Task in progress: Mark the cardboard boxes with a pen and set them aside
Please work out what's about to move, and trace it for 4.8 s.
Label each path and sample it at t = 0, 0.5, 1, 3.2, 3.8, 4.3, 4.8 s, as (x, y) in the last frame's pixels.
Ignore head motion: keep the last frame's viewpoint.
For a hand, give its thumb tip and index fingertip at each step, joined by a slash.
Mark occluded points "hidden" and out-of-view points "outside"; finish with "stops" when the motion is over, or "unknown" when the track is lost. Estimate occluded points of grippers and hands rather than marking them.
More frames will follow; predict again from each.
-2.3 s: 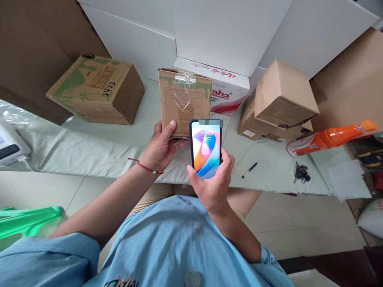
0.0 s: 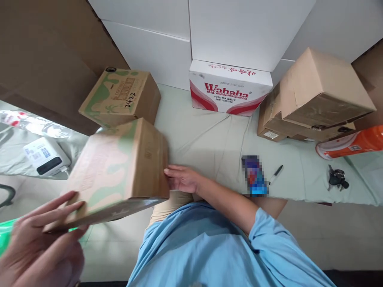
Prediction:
green-printed coconut cardboard box: (117, 174) (93, 161) stops
plain brown cardboard box: (323, 89) (323, 89) (323, 89) (214, 166) (235, 169) (216, 170) (218, 165)
right hand: (153, 171)/(158, 170) (220, 182)/(216, 180) (283, 176)/(281, 174) (249, 170)/(240, 169) (259, 176)/(250, 174) (254, 181)/(253, 164) (247, 186)/(255, 164)

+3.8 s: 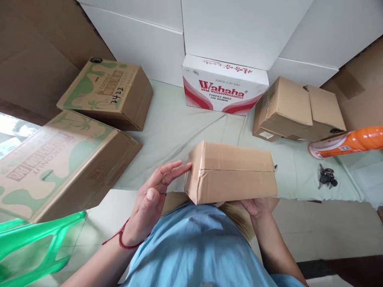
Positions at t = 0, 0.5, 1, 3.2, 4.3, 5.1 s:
pen with black grip: (270, 174) (270, 174) (270, 174) (270, 174) (270, 167) (306, 168)
plain brown cardboard box: (230, 172) (213, 173) (219, 170) (215, 168) (195, 147) (192, 146)
left hand: (153, 186)/(179, 164) (177, 167)/(179, 158) (178, 167)/(178, 153) (217, 186)/(217, 147) (217, 174)/(219, 161) (217, 174)/(215, 159)
right hand: (254, 177)/(245, 175) (249, 183)/(248, 165) (242, 189)/(250, 166) (221, 156)/(227, 135) (275, 173)/(270, 172) (293, 164)/(295, 164)

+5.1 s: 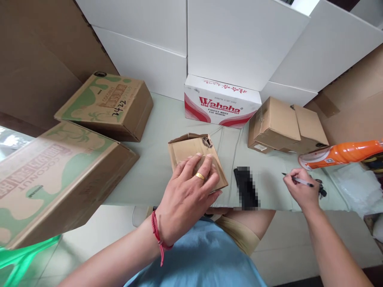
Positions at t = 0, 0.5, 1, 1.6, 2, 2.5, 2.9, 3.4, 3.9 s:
pen with black grip: (299, 180) (247, 147) (236, 147) (232, 153) (231, 152) (232, 154) (237, 155) (256, 169) (274, 184)
plain brown cardboard box: (196, 162) (199, 168) (200, 169) (199, 169) (200, 169) (200, 170) (200, 169) (201, 170) (199, 162)
left hand: (217, 187)/(215, 173) (220, 192)/(219, 181) (219, 195)/(224, 183) (220, 198)/(228, 183) (221, 198)/(229, 183) (220, 198)/(229, 183) (221, 198)/(230, 181) (220, 198)/(227, 181) (219, 185)/(221, 166)
right hand: (286, 176)/(288, 175) (229, 145)/(228, 146) (221, 144)/(220, 147) (219, 147)/(218, 148) (218, 148)/(217, 148) (218, 150)/(217, 152) (225, 153)/(222, 160) (240, 155)/(239, 153) (277, 183)/(271, 177)

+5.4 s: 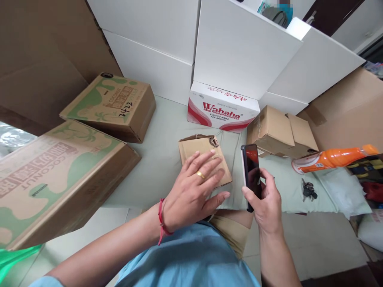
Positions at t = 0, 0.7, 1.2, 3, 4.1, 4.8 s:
black smartphone: (252, 175) (225, 169) (233, 165) (243, 184) stops
plain brown cardboard box: (205, 161) (196, 164) (196, 164) (167, 191) (161, 127) (158, 114)
left hand: (226, 191)/(225, 174) (189, 193)/(177, 175) (191, 189)/(177, 165) (167, 236)/(166, 244) (159, 136)/(179, 148) (150, 124)/(168, 137)
right hand: (242, 186)/(253, 170) (209, 184)/(234, 160) (214, 180)/(241, 159) (237, 188)/(250, 183) stops

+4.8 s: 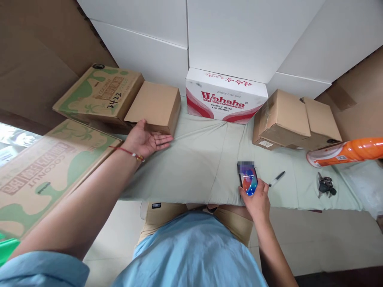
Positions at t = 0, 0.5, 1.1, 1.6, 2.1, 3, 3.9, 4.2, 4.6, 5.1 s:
black smartphone: (248, 180) (259, 179) (261, 183) stops
plain brown cardboard box: (284, 118) (284, 118) (284, 118) (283, 122) (235, 167) (203, 161) (214, 162) (211, 161) stops
left hand: (146, 119)/(166, 132) (135, 178)/(124, 166) (161, 177)/(159, 173) (161, 176)/(160, 172) (159, 176)/(161, 172) (160, 176)/(160, 169) (188, 197)/(188, 179) unknown
right hand: (241, 186)/(255, 179) (250, 184)/(267, 180) (305, 139)/(299, 147) (299, 133)/(292, 140) (266, 170)/(258, 164) (226, 178)/(229, 166) (254, 169)/(240, 161) (254, 172)/(238, 162) (242, 175)/(241, 164) (244, 170)/(240, 154)

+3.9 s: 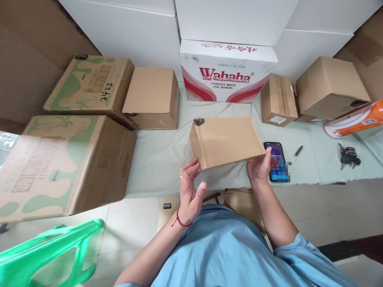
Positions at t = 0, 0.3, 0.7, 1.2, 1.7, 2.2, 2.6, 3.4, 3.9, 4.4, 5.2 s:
plain brown cardboard box: (226, 142) (220, 142) (216, 142) (218, 142) (212, 143) (215, 140) (226, 138) (193, 141) (229, 173) (219, 167) (225, 171)
right hand: (269, 146)/(252, 140) (271, 148)/(250, 142) (257, 154)/(254, 144) (259, 148)/(251, 134) (247, 151)/(243, 144) (242, 150)/(240, 144) (246, 149)/(245, 143) (237, 165)/(231, 159) (267, 167)/(268, 147) (263, 168)/(251, 153) (293, 162)/(288, 158)

